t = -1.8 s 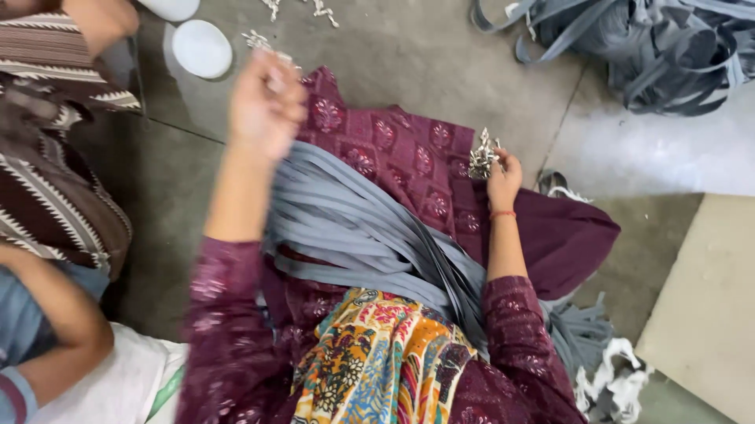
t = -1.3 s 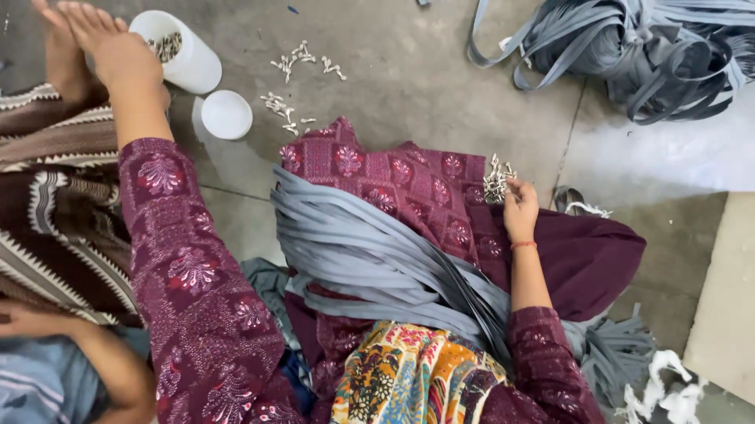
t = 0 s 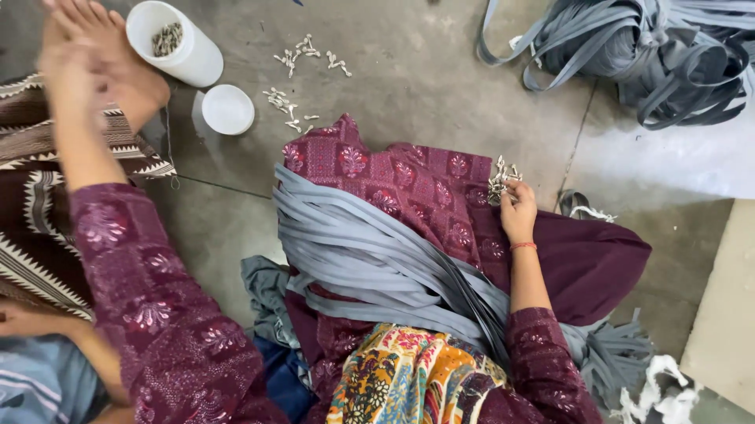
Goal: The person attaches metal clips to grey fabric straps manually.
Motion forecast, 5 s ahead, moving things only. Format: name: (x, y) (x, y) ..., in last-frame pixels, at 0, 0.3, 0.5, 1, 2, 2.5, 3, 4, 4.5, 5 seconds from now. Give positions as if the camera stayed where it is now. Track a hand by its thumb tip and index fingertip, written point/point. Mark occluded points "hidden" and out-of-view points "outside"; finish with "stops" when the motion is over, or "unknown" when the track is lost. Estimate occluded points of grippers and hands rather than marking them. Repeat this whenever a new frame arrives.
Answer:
bundle of grey fabric straps: (395, 265) (395, 265) (395, 265) (395, 265) (395, 265) (395, 265) (395, 265) (404, 279) (406, 276) (420, 273)
bunch of loose metal clips: (283, 105) (283, 105) (272, 99) (263, 75) (247, 66) (234, 72) (274, 96) stops
left hand: (87, 42)/(91, 43) (253, 101)/(274, 126) (257, 89)/(287, 113) (145, 111)/(167, 111) (312, 90)/(283, 39) (288, 101)/(259, 61) (322, 221)/(317, 192) (368, 289)/(395, 242) (370, 291)/(397, 250) (370, 275)/(395, 242)
right hand: (503, 191)/(504, 180) (501, 193)/(501, 183) (499, 194)/(499, 184) (502, 189)/(501, 182) (503, 198)/(503, 190) (504, 199)/(505, 192) (452, 232)/(449, 230) (432, 317)/(442, 267) (449, 314)/(440, 271) (465, 301)/(463, 265)

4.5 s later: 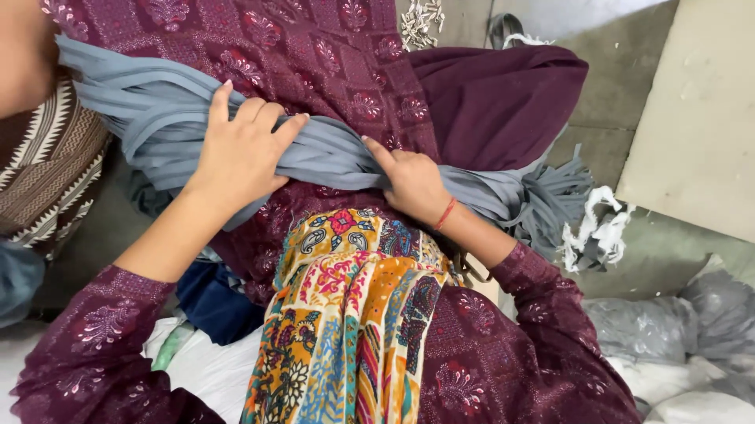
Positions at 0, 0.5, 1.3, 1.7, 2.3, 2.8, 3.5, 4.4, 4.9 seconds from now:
bundle of grey fabric straps: (324, 151) (338, 141) (392, 141) (396, 150) (375, 141) (308, 196) (287, 182) (324, 166) (324, 166)
dark metal scissors: (465, 266) (465, 266) (449, 237) (474, 285) hidden hidden hidden hidden hidden
single grey fabric strap: hidden hidden hidden hidden hidden hidden hidden (239, 95) (305, 94)
left hand: (282, 180)/(303, 117) (276, 159)/(296, 104) (275, 155)/(293, 111) (249, 157)/(269, 120) (291, 142)/(311, 128) (233, 162)/(248, 156) (81, 180)/(80, 122) (279, 145)/(268, 126) (234, 34)/(258, 15)
right hand: (391, 189)/(370, 138) (403, 168)/(394, 120) (452, 254)/(464, 237) (469, 297)/(479, 291) (345, 195)/(386, 102) (474, 274)/(461, 259) (474, 281)/(468, 252) (325, 144)/(326, 139) (367, 149)/(373, 145)

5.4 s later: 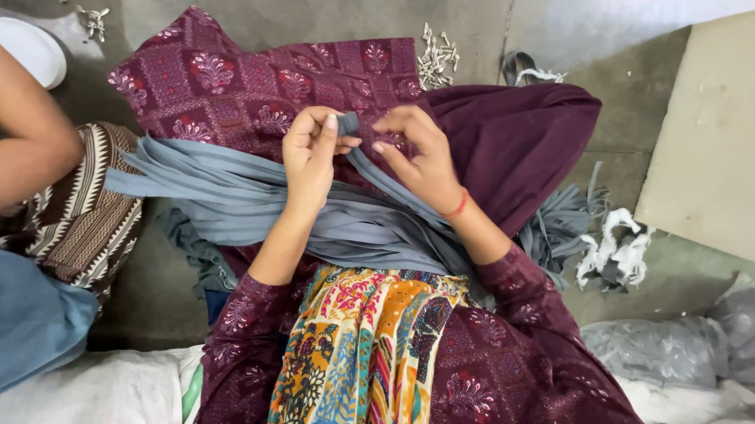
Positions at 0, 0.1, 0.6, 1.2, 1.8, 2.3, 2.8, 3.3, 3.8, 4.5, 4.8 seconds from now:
single grey fabric strap: (360, 159) (365, 163) (367, 167) (377, 165) (372, 183) (366, 166) (373, 154) (384, 152) (388, 155) (381, 151) (375, 164)
small metal clip: hidden hidden hidden hidden hidden (420, 60) (410, 101) (397, 139) (418, 148) (405, 131) (392, 138)
left hand: (330, 117)/(339, 119) (340, 122)/(349, 124) (349, 134)/(353, 140) (363, 144)/(365, 131) (376, 157)/(373, 150) (377, 156)/(370, 147) (379, 155)/(376, 143) (389, 159)/(386, 149) (393, 162)/(391, 150) (387, 151)/(381, 143) (383, 148)/(381, 140)
right hand: (376, 146)/(377, 128) (365, 137)/(367, 120) (366, 142)/(365, 139) (369, 137)/(373, 130) (418, 48)/(423, 45) (415, 48)/(422, 44) (407, 103)/(409, 98) (403, 144)/(400, 137) (407, 151)/(399, 141) (405, 132)/(406, 123) (397, 144)/(397, 137)

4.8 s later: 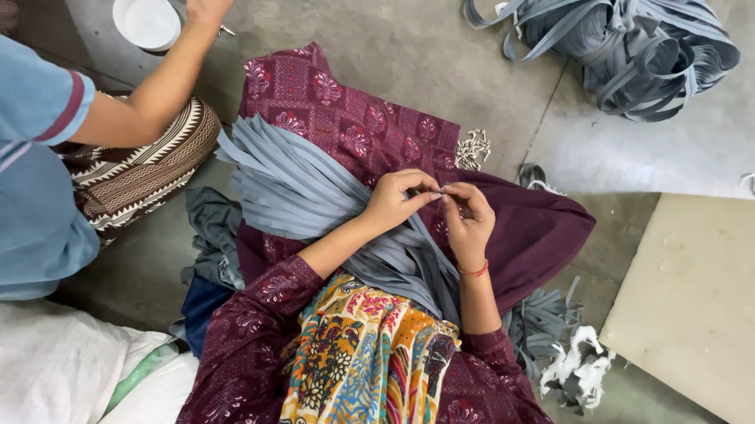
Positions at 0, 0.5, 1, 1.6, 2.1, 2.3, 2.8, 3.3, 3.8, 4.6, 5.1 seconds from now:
left hand: (435, 196)/(435, 189) (436, 197)/(434, 190) (435, 199)/(433, 191) (435, 197)/(433, 188) (435, 200)/(436, 188) (433, 195)/(435, 187) (429, 185)/(432, 179) stops

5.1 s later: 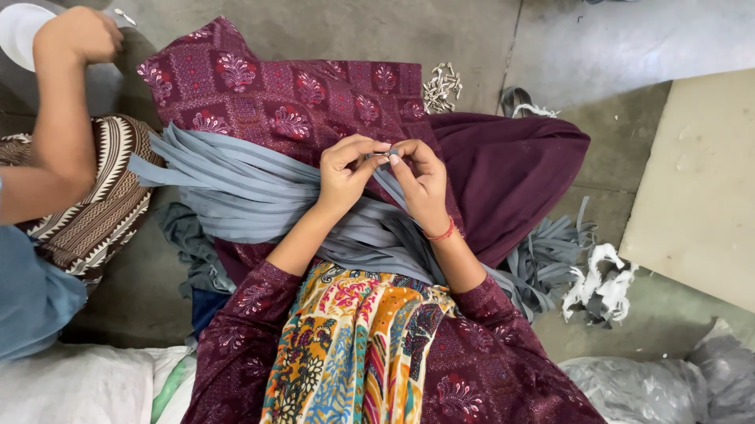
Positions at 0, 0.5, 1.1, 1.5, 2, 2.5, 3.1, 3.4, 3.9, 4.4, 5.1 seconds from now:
single grey fabric strap: (387, 183) (390, 187) (401, 192) (398, 195) (398, 197) (401, 205) (389, 191) (366, 136) (350, 113) stops
single grey fabric strap: hidden hidden hidden hidden hidden hidden hidden hidden (324, 183) (339, 181) (340, 154)
small metal clip: (392, 153) (394, 154) (398, 165) (399, 175) (396, 176) (398, 186) (400, 193) (406, 173) hidden hidden (365, 149)
left hand: (385, 157)/(385, 146) (390, 160)/(388, 149) (397, 178)/(402, 155) (394, 176)/(395, 169) (389, 176)/(389, 175) (393, 191)/(398, 181) (368, 180)/(358, 183) (299, 115)/(293, 101) (297, 158)/(303, 167) (337, 191)/(334, 203) (310, 124)/(316, 117)
right hand: (394, 157)/(393, 157) (397, 158)/(397, 158) (405, 166)/(416, 154) (397, 181)/(411, 177) (398, 175)/(404, 191) (400, 192)/(410, 208) (402, 194)/(411, 210) (411, 172)/(410, 186) (335, 184)/(338, 177) (343, 180)/(343, 174) (373, 181)/(381, 178)

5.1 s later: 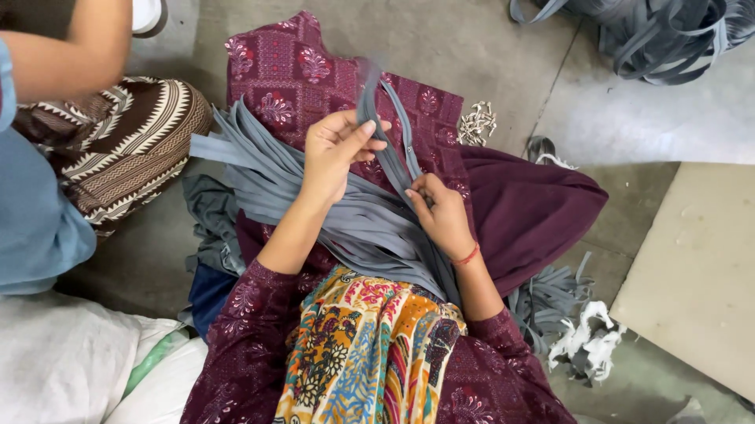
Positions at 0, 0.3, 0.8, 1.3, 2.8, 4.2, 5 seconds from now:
single grey fabric strap: (387, 159) (391, 163) (416, 184) (411, 185) (410, 175) (430, 194) (433, 205)
small metal clip: hidden hidden hidden hidden hidden (463, 147) (441, 185)
left hand: (370, 125)/(376, 120) (374, 122)/(384, 121) (413, 163)/(420, 159) (412, 159)/(414, 166) (405, 155)/(410, 151) (423, 173)/(424, 164) (432, 189)/(434, 178)
right hand: (410, 191)/(417, 190) (414, 200)/(419, 191) (422, 165)/(430, 162) (418, 168)/(420, 171) (421, 170)/(422, 154) (460, 149)/(466, 144) (439, 186)/(430, 172)

